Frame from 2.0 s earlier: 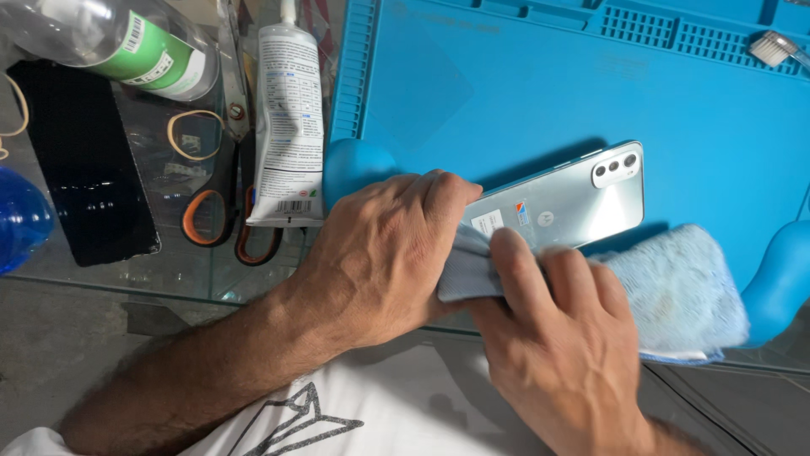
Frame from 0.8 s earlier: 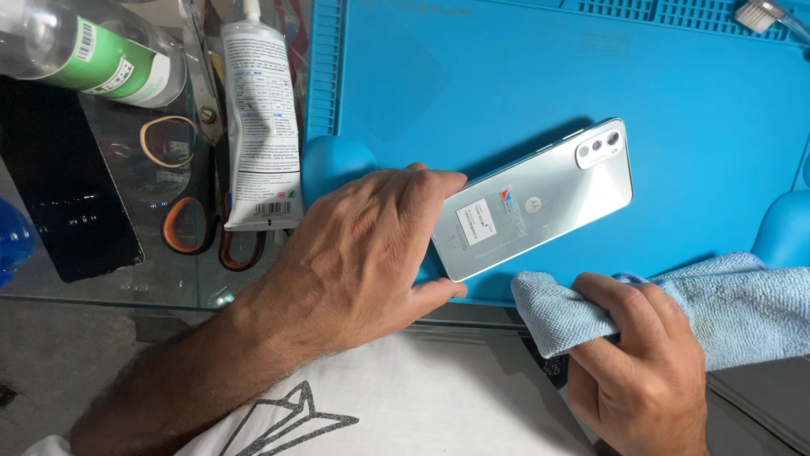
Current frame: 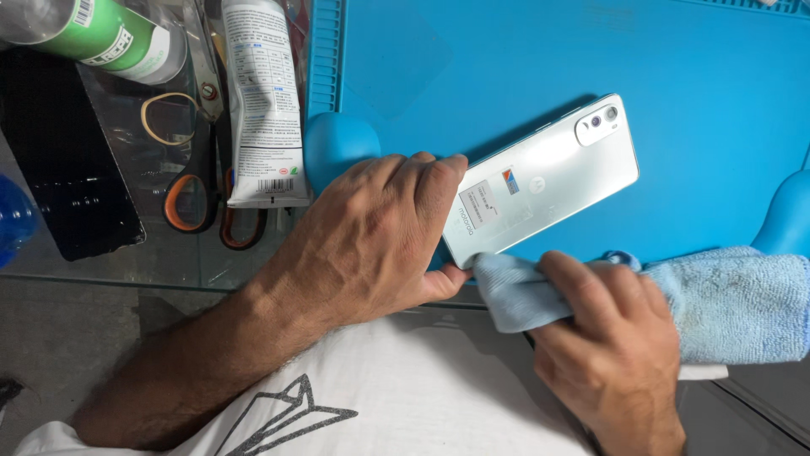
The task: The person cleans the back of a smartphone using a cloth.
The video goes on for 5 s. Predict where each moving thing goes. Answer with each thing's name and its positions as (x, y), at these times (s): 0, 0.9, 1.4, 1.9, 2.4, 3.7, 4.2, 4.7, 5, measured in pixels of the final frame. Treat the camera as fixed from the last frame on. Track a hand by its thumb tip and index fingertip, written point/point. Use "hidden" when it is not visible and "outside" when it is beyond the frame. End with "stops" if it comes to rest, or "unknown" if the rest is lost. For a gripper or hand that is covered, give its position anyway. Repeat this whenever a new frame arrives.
silver smartphone: (538, 181) (536, 178) (539, 173) (540, 173) (528, 182) (510, 202) (517, 200) (519, 199) (512, 197)
light blue microfiber cloth: (683, 301) (685, 293) (675, 284) (654, 283) (639, 213) (611, 206) (608, 217) (628, 210) (619, 212)
left hand: (471, 275)/(454, 176) (472, 275)/(449, 177) (467, 278)/(452, 188) (475, 270)/(439, 203) (473, 259)/(437, 198) (468, 250)/(422, 200) (454, 247)/(432, 188) (472, 245)/(428, 194) (473, 249)/(425, 192)
right hand: (551, 313)/(550, 318) (567, 311)/(548, 308) (608, 310)/(579, 309) (552, 295)/(559, 311) (551, 287)/(545, 260) (524, 300)/(544, 252) (528, 293)/(554, 276) (540, 286)/(558, 258) (544, 295)/(556, 268)

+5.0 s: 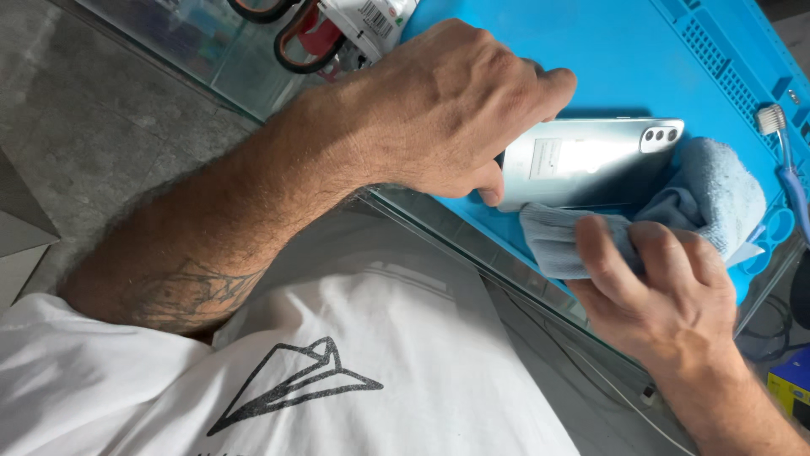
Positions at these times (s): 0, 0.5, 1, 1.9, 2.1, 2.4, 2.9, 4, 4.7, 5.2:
silver smartphone: (585, 162) (586, 159) (590, 159) (597, 154) (595, 149) (598, 145) (601, 141) (611, 171) (605, 172) (604, 169)
light blue microfiber cloth: (671, 209) (658, 206) (686, 212) (642, 263) (627, 263) (629, 256) (625, 255) (657, 316) (674, 312) (688, 224)
left hand: (505, 205)/(514, 118) (505, 212)/(519, 117) (500, 216)/(522, 118) (514, 172)/(523, 129) (509, 140)/(520, 127) (514, 136)/(520, 130) (514, 133)/(521, 131) (518, 229)/(568, 127) (525, 237)/(558, 132) (527, 234)/(560, 130)
right hand: (561, 266)/(579, 246) (550, 265)/(569, 235) (598, 259)/(610, 249) (529, 257)/(533, 255) (544, 282)/(528, 297) (545, 270)/(531, 275) (546, 279)/(529, 274) (574, 287)/(560, 288) (603, 280)/(609, 250) (676, 268)/(668, 237)

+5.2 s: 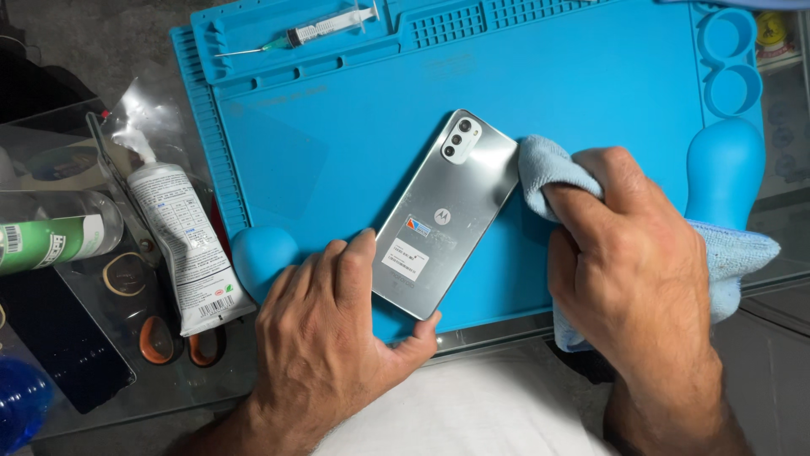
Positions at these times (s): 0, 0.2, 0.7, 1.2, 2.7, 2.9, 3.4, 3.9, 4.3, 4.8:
silver smartphone: (444, 214) (446, 211) (437, 208) (428, 220) (402, 227) (396, 234) (390, 257) (384, 251) (388, 256) (380, 264)
light blue microfiber cloth: (563, 184) (569, 216) (551, 173) (546, 164) (483, 118) (453, 156) (421, 201) (421, 180) (399, 196) (382, 213)
left hand: (435, 318)/(368, 245) (432, 315)/(362, 233) (440, 310)/(360, 235) (426, 326)/(357, 234) (400, 311)/(332, 232) (395, 310)/(326, 229) (403, 312)/(322, 222) (402, 315)/(318, 221) (408, 308)/(326, 221) (401, 310)/(316, 220)
right hand: (589, 234)/(556, 213) (586, 251)/(546, 227) (589, 219)/(556, 210) (598, 194)/(562, 189) (508, 106)/(471, 128) (471, 148)/(452, 158) (442, 186)/(437, 200) (438, 168)/(431, 180) (411, 184)/(415, 196) (399, 218)/(391, 225)

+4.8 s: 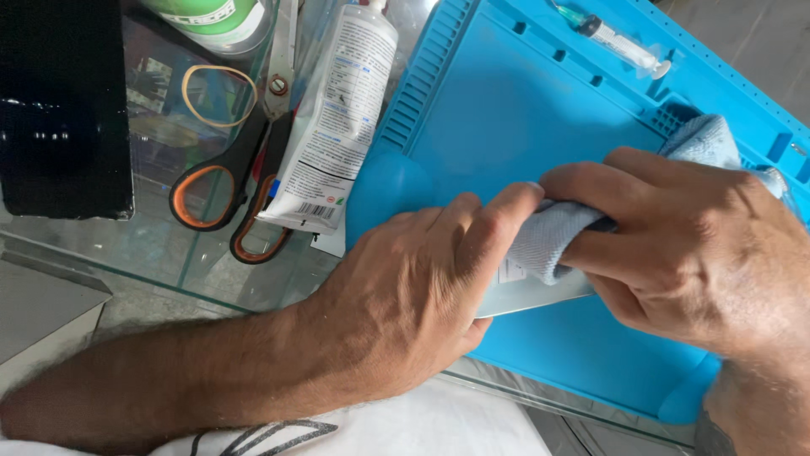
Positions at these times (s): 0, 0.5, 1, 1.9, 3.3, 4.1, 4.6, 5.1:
silver smartphone: (538, 286) (541, 280) (535, 284) (568, 258) (570, 258) (564, 261) (563, 264) (550, 282)
light blue microfiber cloth: (557, 238) (576, 237) (570, 245) (675, 400) (601, 333) (683, 431) (654, 453) outside
left hand: (491, 326)/(533, 212) (489, 334)/(534, 202) (490, 333)/(539, 198) (485, 316)/(506, 249) (496, 325)/(505, 257) (492, 328)/(506, 245) (499, 346)/(506, 252) (497, 379)/(491, 291)
right hand: (576, 256)/(557, 255) (590, 248)/(579, 258) (585, 259)/(581, 271) (538, 379)/(536, 378) (596, 363)/(593, 334) (584, 364)/(579, 372) (651, 449)/(684, 421) outside

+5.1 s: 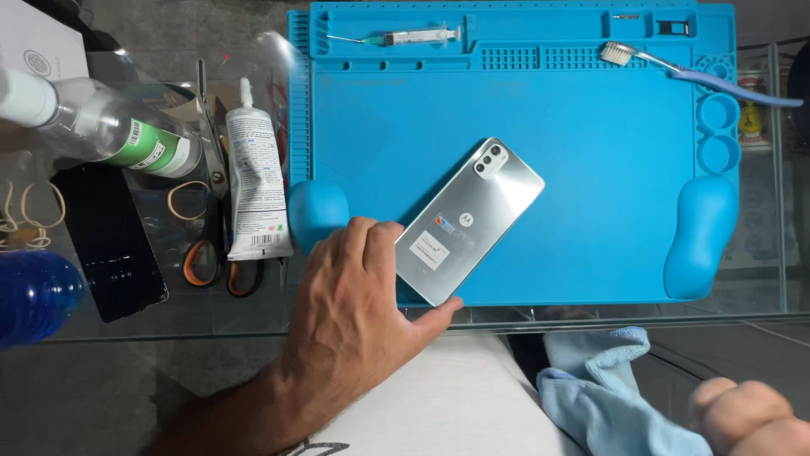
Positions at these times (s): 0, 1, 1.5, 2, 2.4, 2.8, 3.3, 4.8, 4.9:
light blue microfiber cloth: (607, 393) outside outside (403, 414) (365, 422) outside outside outside outside
spray bottle of blue liquid: (35, 298) (35, 298) (35, 298) (35, 298) outside outside outside outside outside
left hand: (459, 314)/(400, 242) outside outside unknown
right hand: (805, 455)/outside (514, 440)/(495, 402) outside (399, 424)/(397, 375) (351, 442)/(349, 378) outside outside outside outside

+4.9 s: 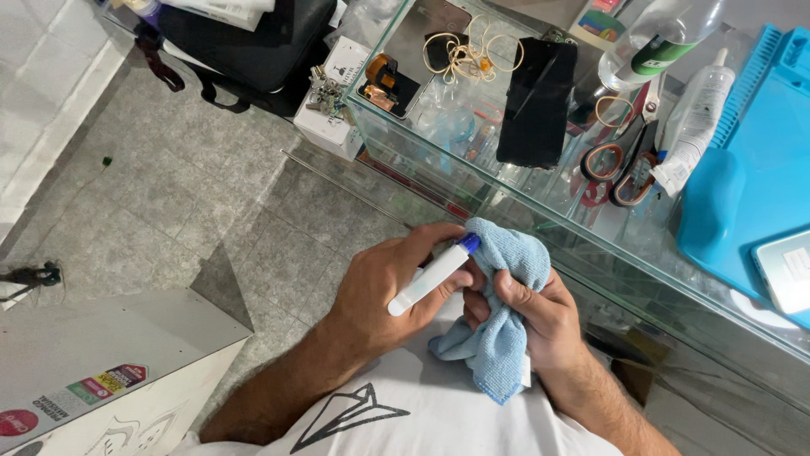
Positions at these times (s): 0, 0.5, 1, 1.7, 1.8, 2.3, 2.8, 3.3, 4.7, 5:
silver smartphone: (785, 279) (785, 279) (785, 279) (785, 279) (785, 279) outside outside outside outside (809, 260)
light blue microfiber cloth: (501, 304) (706, 410) outside outside outside outside outside outside outside outside
spray bottle of blue liquid: (433, 275) (430, 142) (487, 121) (530, 107) (530, 107) (530, 107) (530, 107) (530, 107) hidden hidden
left hand: (470, 284)/(461, 239) (531, 125)/(511, 32) unknown
right hand: (505, 285)/(483, 287) (762, 398)/(711, 382) outside outside outside outside outside outside outside outside

